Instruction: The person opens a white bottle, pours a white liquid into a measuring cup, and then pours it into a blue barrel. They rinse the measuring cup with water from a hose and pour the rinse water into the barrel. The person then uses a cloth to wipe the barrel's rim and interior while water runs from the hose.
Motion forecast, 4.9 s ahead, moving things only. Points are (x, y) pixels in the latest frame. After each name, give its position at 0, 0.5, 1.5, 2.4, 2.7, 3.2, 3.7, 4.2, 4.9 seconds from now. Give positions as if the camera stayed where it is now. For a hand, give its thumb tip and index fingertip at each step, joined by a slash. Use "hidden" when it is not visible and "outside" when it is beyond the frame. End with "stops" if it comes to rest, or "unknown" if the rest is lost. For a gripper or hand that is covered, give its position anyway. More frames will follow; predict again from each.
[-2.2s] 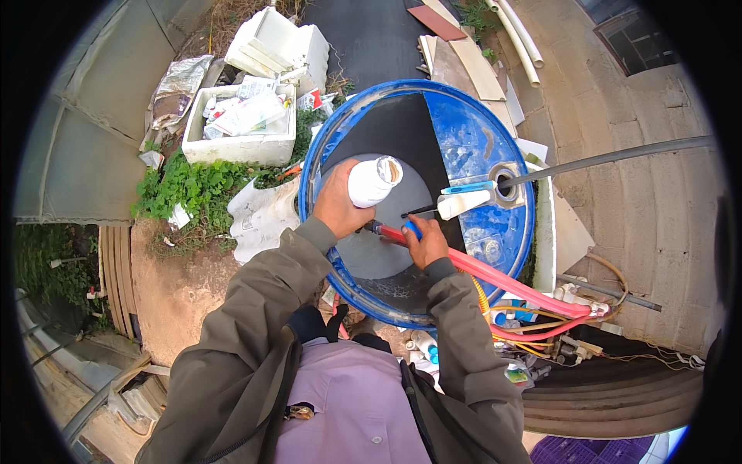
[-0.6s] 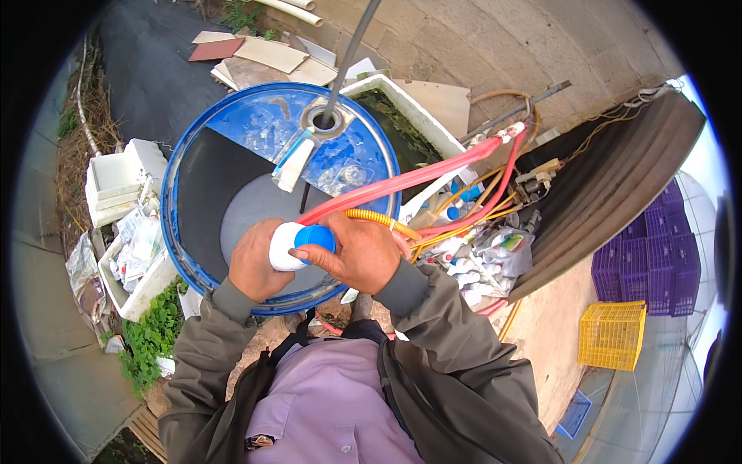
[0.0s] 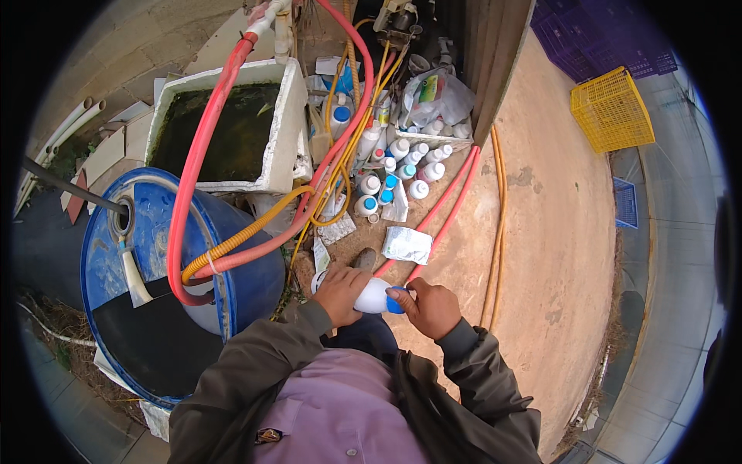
white plastic bottle: (364, 293) (410, 233) (447, 224) (423, 197) (415, 203) stops
blue bottle cap: (397, 300) (451, 202) (455, 225) (427, 195) (420, 202) stops
left hand: (359, 309)/(369, 271) (388, 272)/(400, 244) (364, 255)/(369, 235) (332, 310)/(323, 300) (338, 309)/(332, 302) (330, 307)/(326, 293) (218, 381)/(209, 370) (202, 360)/(203, 356) (146, 351)/(139, 348)
right hand: (392, 304)/(404, 274) (421, 247)/(423, 246) (422, 233)/(430, 233) (412, 212)/(424, 212) (407, 239)/(421, 234) (388, 231)/(399, 220) (272, 202)/(269, 175) (422, 193)/(425, 186) (177, 267)/(160, 258)

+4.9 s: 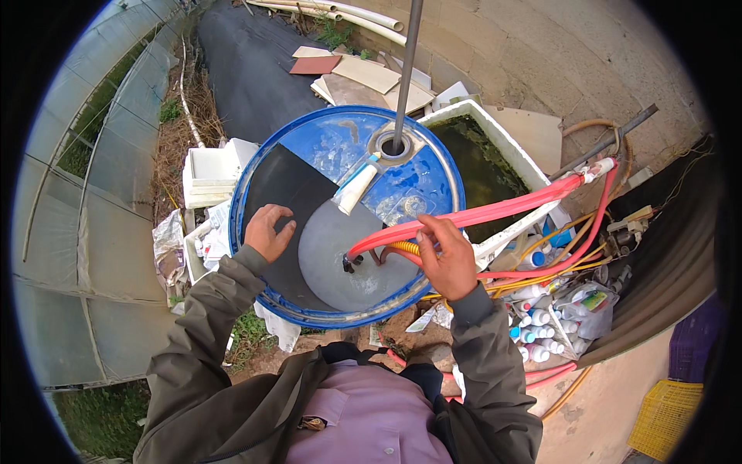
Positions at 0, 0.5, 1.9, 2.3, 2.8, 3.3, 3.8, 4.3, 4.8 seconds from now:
small measuring cup: (355, 189) (343, 191) (297, 212) (304, 206) hidden hidden hidden (317, 200) (322, 212)
red hose with cloth-wrapped end: (470, 217) (470, 217) (392, 220) (403, 151) (440, 143) (454, 128) (457, 144) (467, 114) (455, 129)
left hand: (292, 227)/(289, 217) (297, 264)/(292, 252) (301, 225)/(288, 217) (311, 219)/(299, 211) (322, 209)/(310, 206) (321, 204)/(309, 200) (328, 213)/(318, 206) (317, 209)/(310, 196) (330, 216)/(318, 213)
right hand: (425, 240)/(422, 220) (355, 201)/(348, 181) (356, 230)/(354, 214) (367, 166)/(362, 135) (398, 154)/(405, 118) (418, 141)/(427, 106) (417, 152)/(428, 117) (441, 119)/(452, 93) (432, 136)/(438, 103)

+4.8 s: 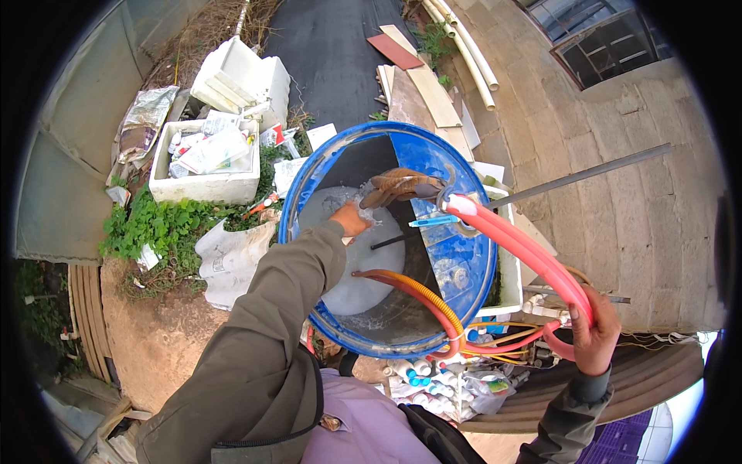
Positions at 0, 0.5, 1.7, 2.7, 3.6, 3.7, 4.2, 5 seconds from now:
small measuring cup: (362, 216) (369, 214) (362, 217) (362, 201) (367, 213) (368, 214) (364, 212) (356, 210)
red hose with cloth-wrapped end: (525, 248) (548, 273) (563, 284) (519, 261) (555, 284) (555, 284) (531, 267) (506, 283)
left hand: (372, 228)/(355, 212) (366, 229)/(357, 206) (374, 228)/(349, 223) (367, 229)/(360, 196) (363, 228)/(364, 205) (361, 227)/(364, 206) (364, 237)/(358, 215) (373, 224)/(355, 208)
right hand: (572, 307)/(583, 290) (589, 329)/(600, 311) (599, 338)/(611, 322) (561, 311)/(573, 294) (591, 338)/(603, 324) (591, 338)/(603, 323) (574, 325)/(587, 309) (551, 332)/(566, 314)

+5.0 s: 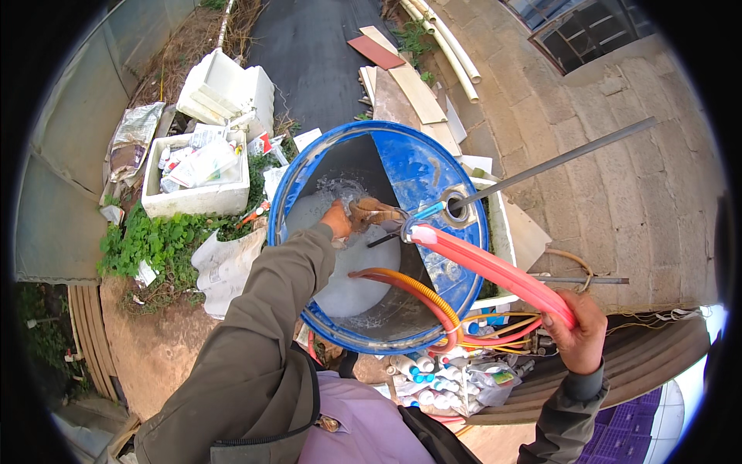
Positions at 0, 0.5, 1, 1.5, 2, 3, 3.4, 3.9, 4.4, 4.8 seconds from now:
red hose with cloth-wrapped end: (496, 269) (499, 267) (504, 251) (498, 248) (494, 248) (504, 245) (502, 244) (482, 249) (468, 249) (443, 249)
right hand: (546, 315)/(560, 296) (542, 315)/(557, 297) (549, 302)/(564, 280) (539, 300)/(554, 278) (539, 297)/(552, 278) (550, 299)/(565, 278) (539, 295)/(553, 276) (523, 293)/(534, 276) (503, 284)/(518, 270) (473, 276)/(488, 268)

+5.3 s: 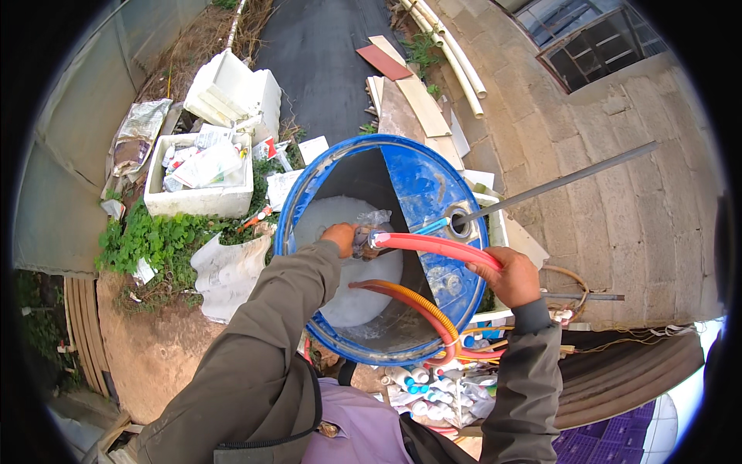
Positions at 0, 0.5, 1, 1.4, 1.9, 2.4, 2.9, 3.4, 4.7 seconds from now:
small measuring cup: hidden (356, 229) (357, 221) (355, 220) (355, 221) (354, 222) (352, 245) (362, 217) (354, 225)
red hose with cloth-wrapped end: (443, 247) (449, 250) (512, 251) (475, 243) (441, 234) (451, 252) (521, 261) (519, 248) (487, 249)
left hand: (349, 249)/(356, 230) (346, 241)/(345, 224) (348, 234)/(346, 216) (353, 230)/(347, 214) (358, 230)/(355, 216) (361, 230)/(338, 222) (363, 222)/(354, 229) (365, 235)/(351, 209) (359, 232)/(346, 232)
right hand: (470, 269)/(482, 260) (478, 280)/(491, 267) (552, 296)/(560, 280) (515, 276)/(522, 267) (467, 260)/(478, 256) (482, 285)/(495, 275) (562, 310)/(569, 295) (559, 297)/(565, 282) (528, 293)/(536, 279)

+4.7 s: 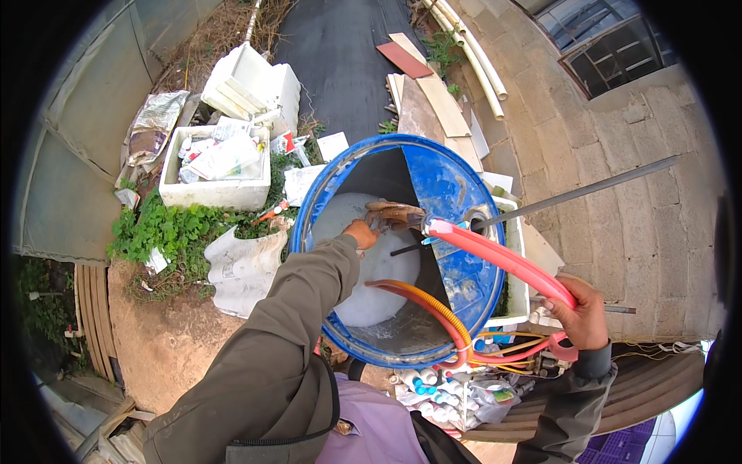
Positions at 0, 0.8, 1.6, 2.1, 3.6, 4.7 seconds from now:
small measuring cup: (372, 224) (379, 218) (375, 216) (374, 227) (374, 240) (372, 211)
red hose with cloth-wrapped end: (507, 258) (544, 259) (503, 257) (455, 251) (543, 281) (516, 262)
left hand: (377, 231)/(363, 231) (380, 232)/(370, 211) (382, 231)/(374, 205) (370, 234)/(370, 218) (386, 229)/(382, 227) (369, 221)/(367, 202)
right hand: (544, 304)/(553, 290) (586, 315)/(593, 301) (540, 301)/(548, 290) (479, 276)/(494, 273) (575, 335)/(584, 323) (552, 305)/(558, 298)

